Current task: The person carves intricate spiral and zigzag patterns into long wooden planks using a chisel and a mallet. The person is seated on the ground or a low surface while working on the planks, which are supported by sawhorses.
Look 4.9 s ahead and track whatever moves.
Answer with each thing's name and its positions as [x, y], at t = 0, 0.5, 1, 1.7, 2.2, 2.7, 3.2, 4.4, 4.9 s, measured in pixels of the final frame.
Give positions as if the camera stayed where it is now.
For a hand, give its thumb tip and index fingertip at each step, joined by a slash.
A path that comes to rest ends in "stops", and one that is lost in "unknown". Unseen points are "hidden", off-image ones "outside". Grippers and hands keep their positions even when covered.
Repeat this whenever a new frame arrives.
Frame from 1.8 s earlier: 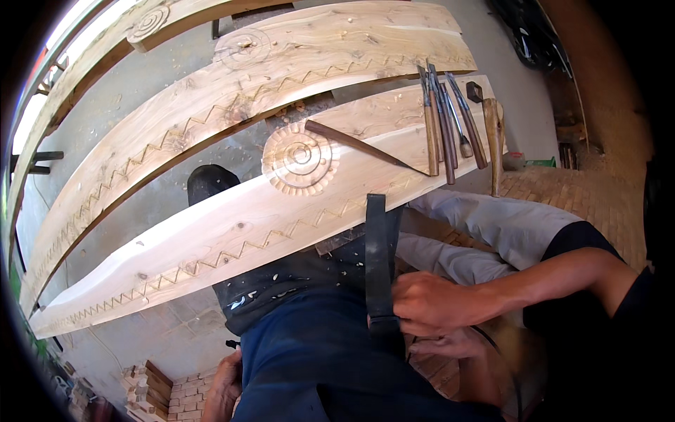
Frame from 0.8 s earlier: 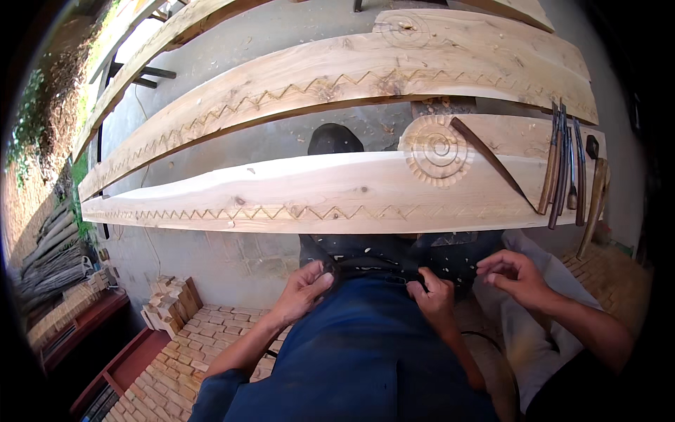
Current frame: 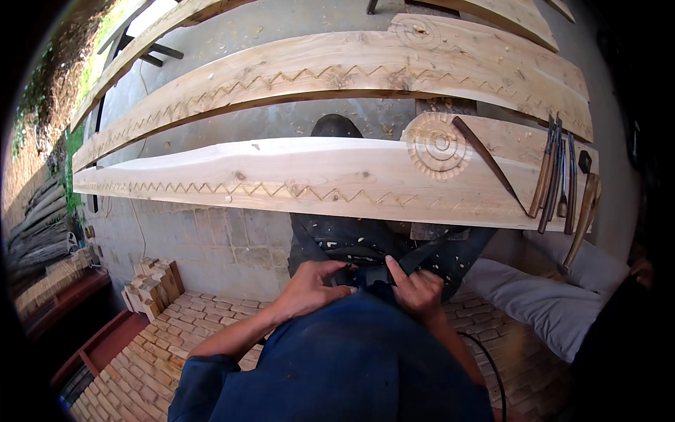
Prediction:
left hand: [355, 288]/[356, 270] [365, 283]/[361, 275] [363, 294]/[358, 287] [362, 295]/[365, 278] [346, 292]/[352, 288] [318, 297]/[310, 304] [317, 303]/[308, 291] [346, 287]/[354, 279] [353, 296]/[357, 276]
right hand: [400, 277]/[392, 257] [409, 270]/[403, 251] [400, 270]/[390, 258] [389, 278]/[373, 262] [423, 297]/[410, 287] [423, 348]/[422, 342] [405, 284]/[407, 273] [381, 282]/[372, 264] [386, 282]/[374, 267]

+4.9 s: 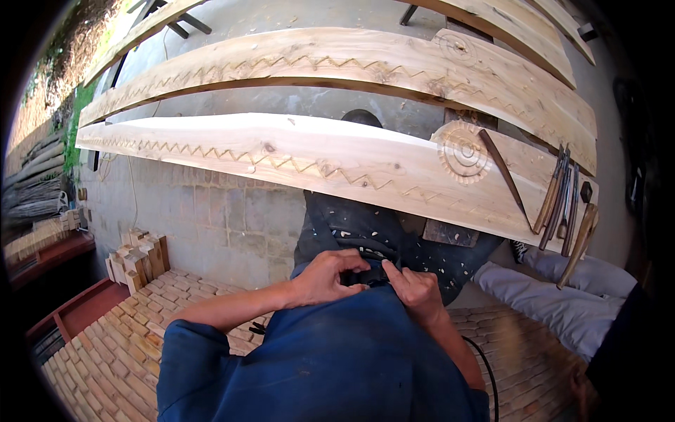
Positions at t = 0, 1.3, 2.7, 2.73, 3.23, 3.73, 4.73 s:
left hand: [362, 288]/[368, 268] [361, 260]/[351, 251] [221, 224]/[230, 228] [229, 232]/[231, 230] [314, 269]/[318, 241] [331, 274]/[331, 269] [251, 249]/[256, 236]
right hand: [395, 278]/[386, 261] [409, 261]/[414, 254] [400, 256]/[399, 255] [399, 256]/[397, 255] [392, 255]/[391, 255] stops

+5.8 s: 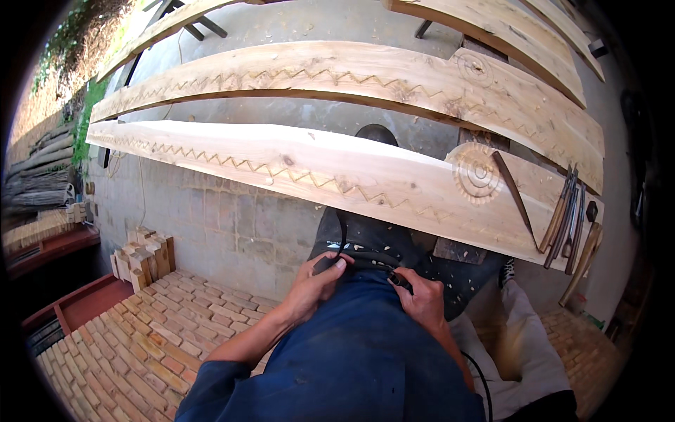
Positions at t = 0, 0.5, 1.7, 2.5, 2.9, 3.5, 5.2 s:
carving chisel with dark wooden handle: [517, 197] [517, 197] [517, 197] [517, 197] [517, 197] [569, 227] [551, 133]
left hand: [344, 264]/[348, 261] [358, 272]/[361, 266] [302, 229]/[294, 212] [453, 309]/[463, 305] [445, 274]/[449, 268] [449, 190]/[467, 165] [498, 206]/[493, 151]
right hand: [392, 286]/[397, 270] [404, 295]/[399, 267] [422, 318]/[427, 292] [525, 281]/[531, 277] [534, 217]/[540, 213] [571, 221]/[578, 216] [585, 141]/[577, 131]

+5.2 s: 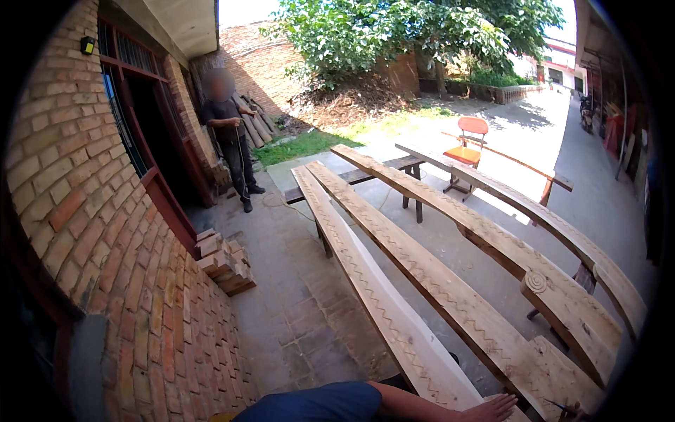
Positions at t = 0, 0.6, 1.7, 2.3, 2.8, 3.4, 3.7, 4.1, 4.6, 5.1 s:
carving chisel with dark wooden handle: [562, 407] [551, 405] [546, 418] outside outside outside outside outside stops
left hand: outside/[512, 409] outside outside [529, 380]/[525, 386] outside/[550, 402] outside/[549, 421] outside/[549, 421] outside/[549, 420] stops

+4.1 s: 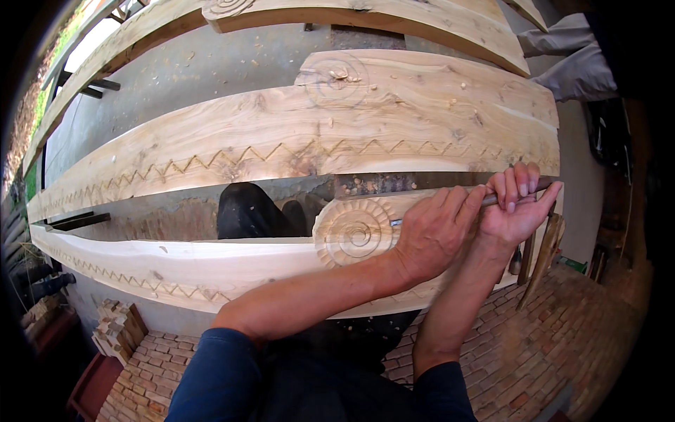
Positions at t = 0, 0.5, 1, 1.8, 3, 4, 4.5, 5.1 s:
carving chisel with dark wooden handle: [475, 203] [472, 196] [467, 192] [460, 192] [473, 218] [468, 212] [464, 212] [458, 212]
left hand: [469, 214]/[481, 186] [466, 210]/[479, 181] [463, 205]/[474, 178] [462, 201]/[469, 175] [463, 238]/[485, 203] [470, 225]/[482, 196] [470, 218]/[469, 206] [468, 216]/[463, 210]
right hand: [560, 181]/[534, 187] [560, 165]/[530, 177] [545, 156]/[518, 169] [536, 151]/[511, 164] [552, 200]/[530, 208] [552, 189]/[524, 199] [542, 187]/[515, 195] [537, 187]/[510, 195]

